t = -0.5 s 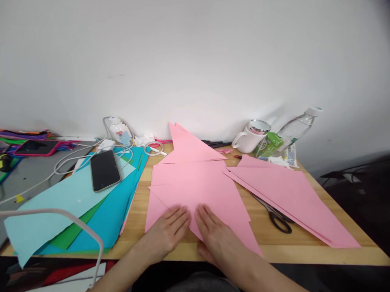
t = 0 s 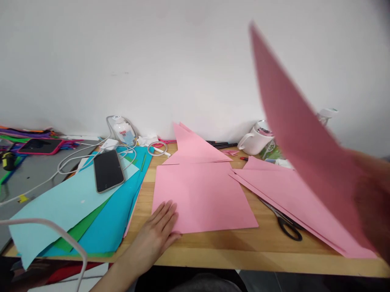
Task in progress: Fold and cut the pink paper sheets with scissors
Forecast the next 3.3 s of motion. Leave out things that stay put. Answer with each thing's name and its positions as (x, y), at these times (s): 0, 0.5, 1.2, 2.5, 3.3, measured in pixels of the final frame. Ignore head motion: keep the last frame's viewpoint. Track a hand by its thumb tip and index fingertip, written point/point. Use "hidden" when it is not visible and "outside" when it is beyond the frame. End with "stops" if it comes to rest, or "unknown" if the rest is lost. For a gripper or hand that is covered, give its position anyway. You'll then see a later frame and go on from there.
folded pink paper sheet: (258, 207) (302, 199) stops
left hand: (178, 233)/(181, 215) (167, 231)/(180, 220) (171, 236)/(183, 236) (177, 196)/(179, 182) (168, 199)/(178, 182)

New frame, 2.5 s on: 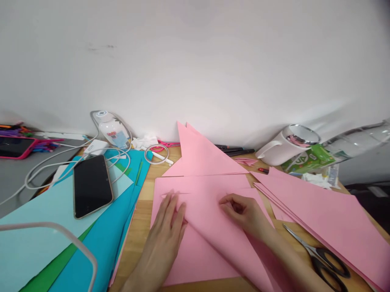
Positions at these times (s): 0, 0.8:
pink paper sheet: (225, 231) (223, 217)
left hand: (183, 223)/(185, 205) (170, 224)/(184, 203)

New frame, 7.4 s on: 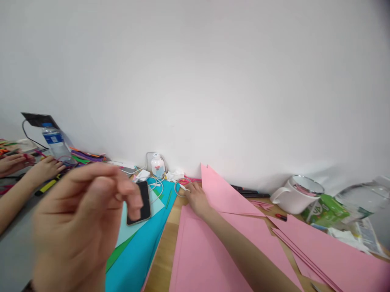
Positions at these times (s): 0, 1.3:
thin white tape roll: (182, 188) (206, 207)
left hand: (102, 181)/(104, 172) (218, 228)/(215, 233)
right hand: (180, 191)/(179, 186) (227, 223)/(222, 211)

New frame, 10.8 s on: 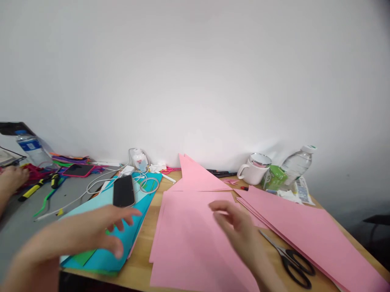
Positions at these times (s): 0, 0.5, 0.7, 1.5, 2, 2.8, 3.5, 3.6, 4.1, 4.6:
pink paper sheet: (201, 242) (200, 232) (199, 232) (213, 248) (214, 243) (215, 231) (213, 227) (212, 228) (213, 233) (214, 234)
right hand: (219, 215)/(214, 209) (214, 243)/(206, 222) (214, 240)/(209, 221) (175, 268)/(170, 270) (196, 248)/(194, 250) (214, 208)/(215, 209) (218, 208)/(218, 210) (218, 210)/(218, 212) (219, 213)/(219, 216) (218, 214)/(219, 214)

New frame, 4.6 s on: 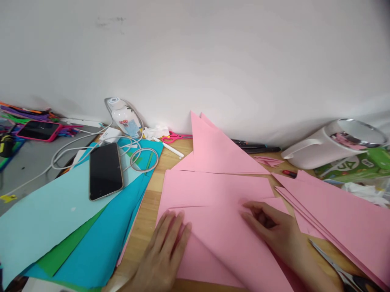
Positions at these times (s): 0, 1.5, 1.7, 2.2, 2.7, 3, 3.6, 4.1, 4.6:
left hand: (169, 251)/(190, 228) (170, 246)/(191, 222) stops
right hand: (245, 213)/(243, 208) (247, 210)/(249, 213) (248, 209)/(250, 214) (248, 207)/(250, 213) (248, 206)/(250, 212) stops

